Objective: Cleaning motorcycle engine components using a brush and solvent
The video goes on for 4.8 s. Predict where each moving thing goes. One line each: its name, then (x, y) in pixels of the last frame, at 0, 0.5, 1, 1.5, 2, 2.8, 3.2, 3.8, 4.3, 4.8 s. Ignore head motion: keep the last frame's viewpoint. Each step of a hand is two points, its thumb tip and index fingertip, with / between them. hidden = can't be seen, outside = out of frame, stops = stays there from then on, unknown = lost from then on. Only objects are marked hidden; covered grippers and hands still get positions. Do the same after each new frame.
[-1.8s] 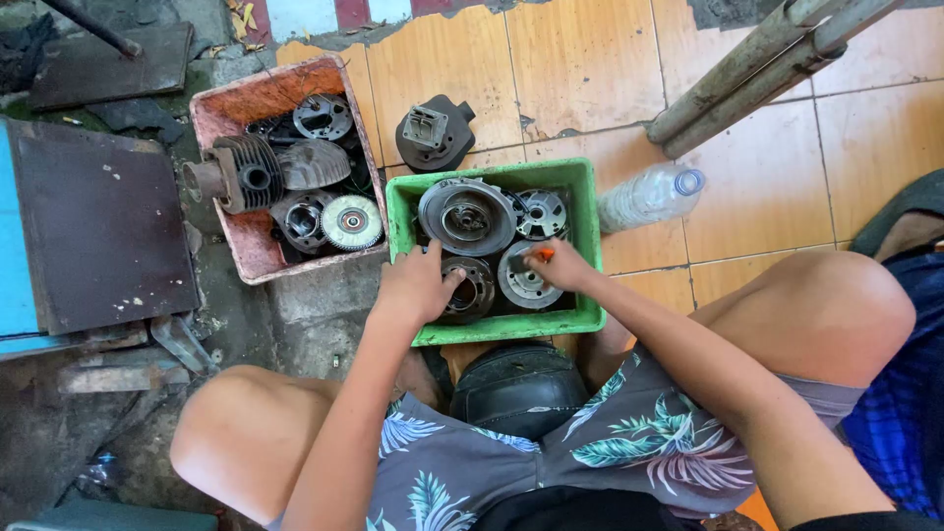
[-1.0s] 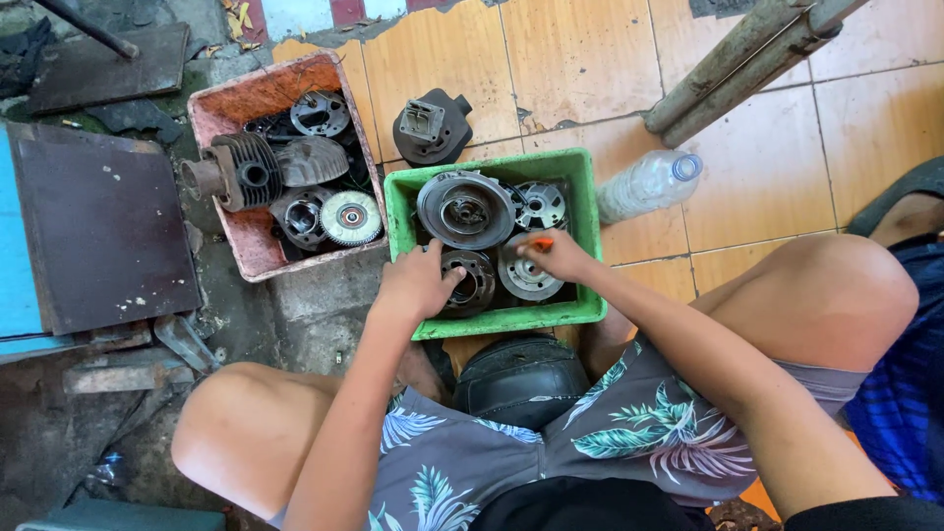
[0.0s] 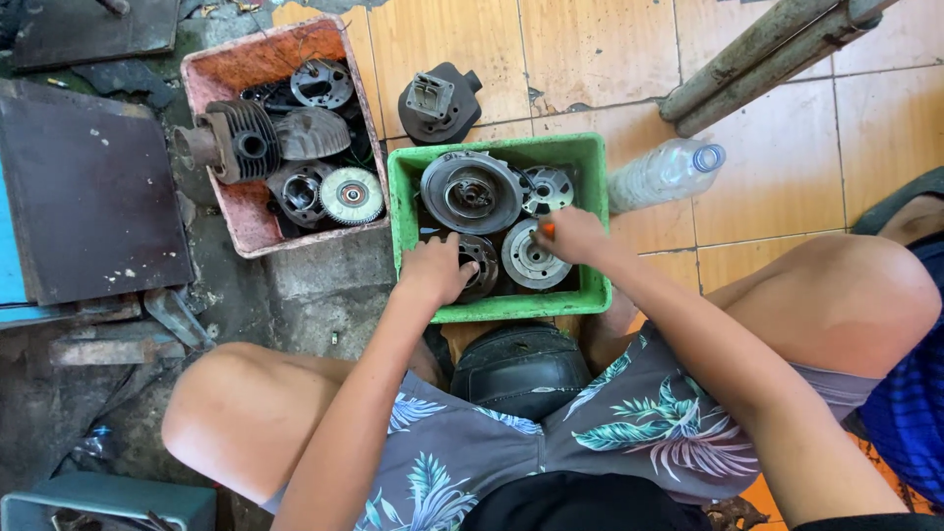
paintbrush with orange-tipped yellow handle: (544, 230) (542, 235) (536, 234) (540, 229) (537, 233) (549, 233) (546, 222) (551, 230) (561, 238) (589, 240)
round silver cylinder head: (535, 255) (535, 255) (535, 255) (535, 255) (535, 255) (535, 255) (535, 255) (530, 260) (530, 262) (531, 235)
dark rusty cylinder block: (469, 267) (469, 267) (469, 267) (467, 265) (462, 266) (465, 267) (467, 265) (474, 287) stops
left hand: (473, 266)/(452, 246) (470, 265)/(449, 246) (468, 266)/(448, 246) (475, 295)/(471, 249) (470, 295)/(476, 255) (479, 291)/(477, 256) (490, 289)/(483, 255) (526, 256)/(512, 274) (513, 258)/(500, 280) (537, 245)/(494, 246)

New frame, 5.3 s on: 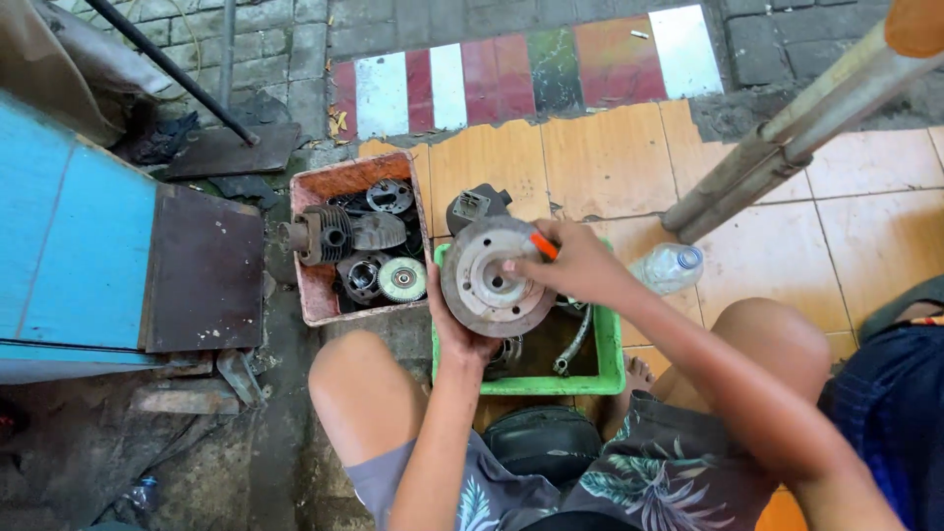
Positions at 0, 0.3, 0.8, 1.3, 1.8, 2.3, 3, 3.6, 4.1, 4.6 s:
paintbrush with orange-tipped yellow handle: (549, 249) (542, 206) (642, 187) (504, 285) (485, 292) (518, 275) (509, 307) (505, 296) (524, 262) (517, 250)
round silver cylinder head: (499, 277) (458, 276) (483, 269) (483, 266) (483, 263) (490, 275) (491, 276) (494, 272) (495, 282) (494, 286)
left hand: (425, 257)/(481, 246) (383, 253)/(440, 235) (415, 261)/(462, 243) (415, 258)/(458, 239) (421, 263)/(461, 245) (421, 276)/(461, 259) (424, 268)/(466, 255) (434, 260)/(477, 251) (431, 273)/(474, 260) (429, 278)/(472, 258)
right hand: (515, 269)/(520, 250) (522, 206)/(509, 237) (674, 134)/(627, 161) (502, 297)/(490, 291) (478, 299)/(468, 298) (493, 285)/(481, 280) (501, 310)/(499, 316) (492, 308)/(477, 308) (511, 272)/(499, 275) (509, 258)/(500, 256)

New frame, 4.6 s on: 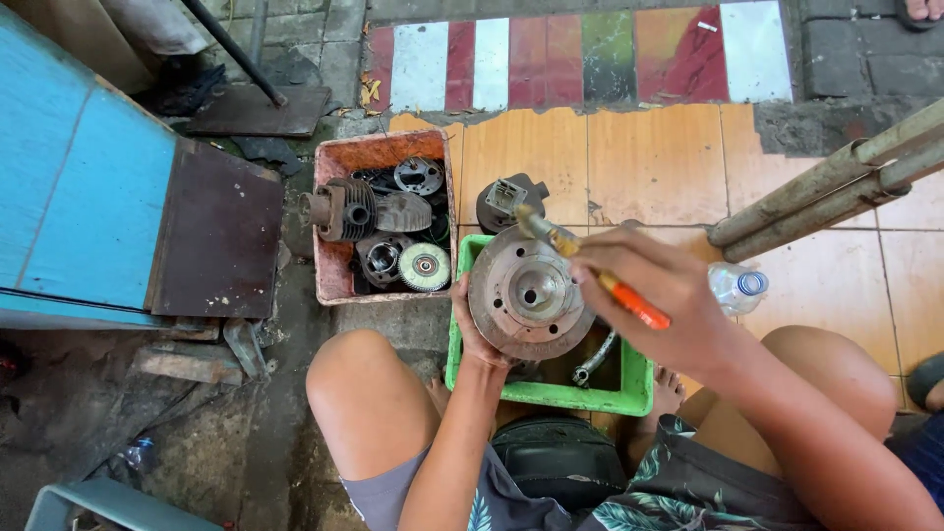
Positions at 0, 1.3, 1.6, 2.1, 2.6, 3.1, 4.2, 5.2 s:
paintbrush with orange-tipped yellow handle: (590, 265) (583, 290) (544, 338) (546, 340) (544, 329) (717, 177) (704, 179) (686, 149)
round silver cylinder head: (533, 292) (542, 295) (541, 287) (531, 281) (526, 275) (503, 276) (485, 271) (500, 281)
clear plastic bottle: (729, 289) (729, 289) (729, 289) (729, 289) (729, 289) (729, 289) (687, 203) (605, 207)
left hand: (464, 275)/(511, 257) (475, 266)/(517, 255) (482, 259)/(525, 262) (457, 268)/(491, 257) (463, 260)/(486, 261) (487, 263)/(510, 266) (439, 275)/(459, 277) (443, 278)/(463, 279)
right hand: (579, 273)/(568, 270) (535, 294)/(530, 292) (515, 339)/(508, 338) (517, 349)/(512, 354) (510, 338)/(507, 341) (710, 180)/(725, 200) (702, 187)/(722, 186) (660, 117)/(634, 150)

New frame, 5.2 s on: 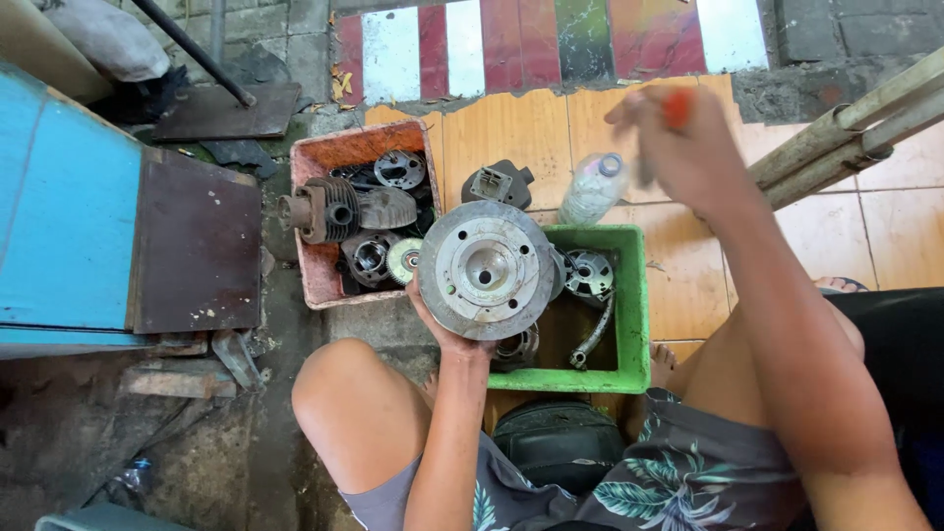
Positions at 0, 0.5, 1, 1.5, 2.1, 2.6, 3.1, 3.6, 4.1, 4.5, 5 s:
paintbrush with orange-tipped yellow handle: (664, 125) (516, 325) (537, 315) (537, 274) (522, 257) (531, 289) (581, 250) (575, 272) (544, 335) (537, 357) (545, 330)
left hand: (426, 272)/(448, 271) (431, 263)/(452, 261) (438, 257)/(460, 256) (430, 261)/(452, 258) (429, 252)/(451, 249) (433, 255)/(456, 251) (435, 254)/(458, 250) (435, 256)/(459, 251) (432, 263)/(456, 257) stops
right hand: (636, 93)/(612, 130) (483, 328)/(481, 336) (499, 327)/(497, 333) (503, 277)/(508, 289) (517, 252)/(515, 258) (507, 282)/(502, 283) (543, 248)/(537, 264) (536, 279)/(552, 298) (518, 340)/(534, 355) (508, 362)/(522, 379) (517, 334)/(524, 346)

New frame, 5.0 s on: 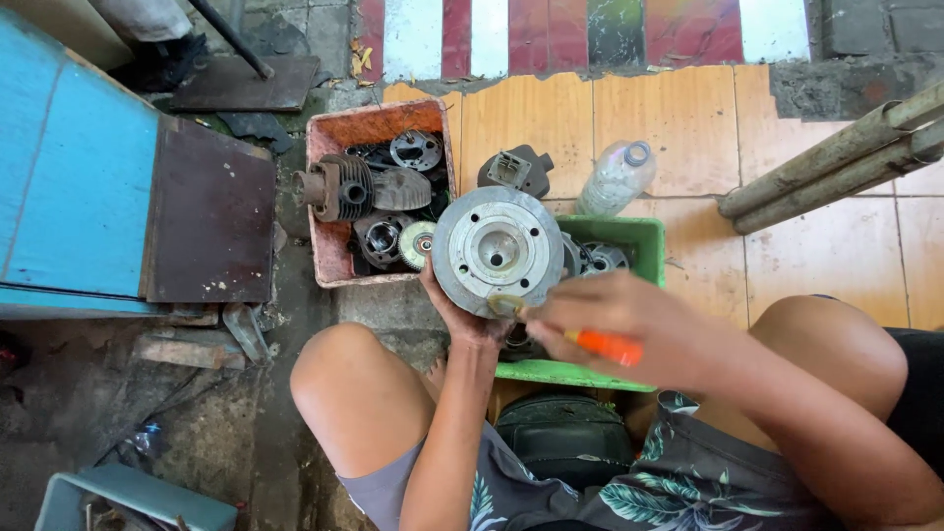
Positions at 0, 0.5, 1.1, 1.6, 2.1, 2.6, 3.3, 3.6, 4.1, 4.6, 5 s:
paintbrush with orange-tipped yellow handle: (563, 330) (571, 289) (568, 297) (582, 251) (679, 118) (653, 216) (616, 277) (600, 280) stops
round silver cylinder head: (497, 252) (508, 262) (516, 268) (513, 260) (487, 253) (502, 250) (486, 251) (484, 249) (480, 253) (473, 238) (480, 237)
clear plastic bottle: (617, 178) (617, 178) (617, 178) (617, 178) (617, 178) (617, 178) (617, 178) (599, 168) (604, 121) (450, 58) (480, 133)
left hand: (444, 255)/(469, 250) (445, 257)/(472, 250) (442, 259)/(469, 252) (448, 258)/(475, 252) (442, 250)/(472, 244) (420, 267)/(450, 261) (389, 294)/(423, 288) (407, 273)/(440, 267) (375, 262)/(409, 252) (401, 246)/(434, 236) (407, 260)/(439, 249)
right hand: (534, 333)/(541, 346) (540, 295)/(550, 314) (536, 292)/(538, 306) (547, 237)/(551, 253) (633, 139)/(673, 129) (614, 205)/(660, 196) (613, 289)/(626, 289) (576, 196)/(668, 175) (579, 152)/(658, 127) (546, 144)/(531, 6) (594, 168)/(543, 109)

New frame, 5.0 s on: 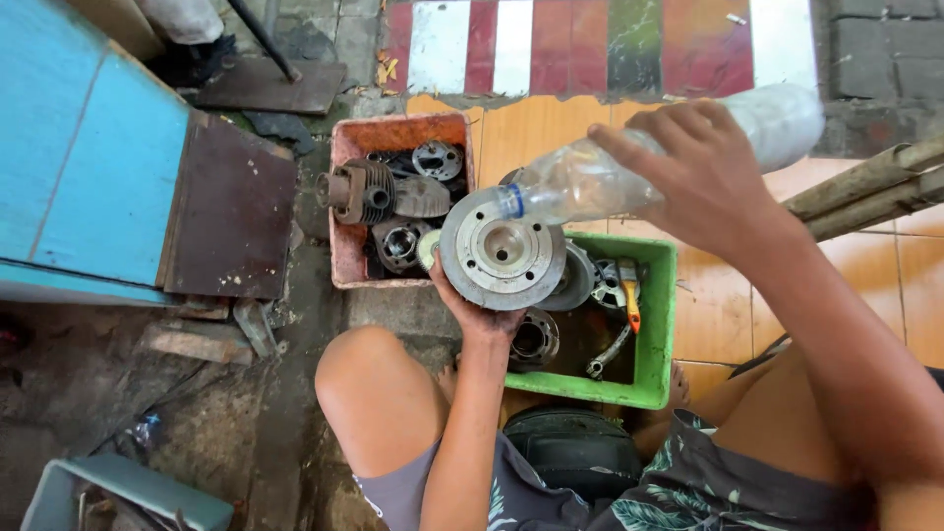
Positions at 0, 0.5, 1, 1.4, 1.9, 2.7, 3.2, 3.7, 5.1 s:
clear plastic bottle: (664, 156) (666, 156) (667, 156) (676, 154) (683, 152) (682, 154) (689, 154) (677, 160) (639, 167)
left hand: (431, 266)/(461, 257) (434, 274)/(464, 265) (431, 280)/(462, 270) (430, 278)/(462, 267) (431, 278)/(463, 267) (428, 281)/(461, 269) (429, 283)/(462, 271) (429, 285)/(463, 273) (427, 291)/(465, 280)
right hand: (633, 191)/(596, 131) (644, 189)/(588, 150) (651, 190)/(591, 152) (652, 180)/(593, 152) (662, 178)/(596, 153) (654, 200)/(604, 148) (655, 199)/(599, 155) (653, 188)/(592, 166) (606, 183)/(672, 155)

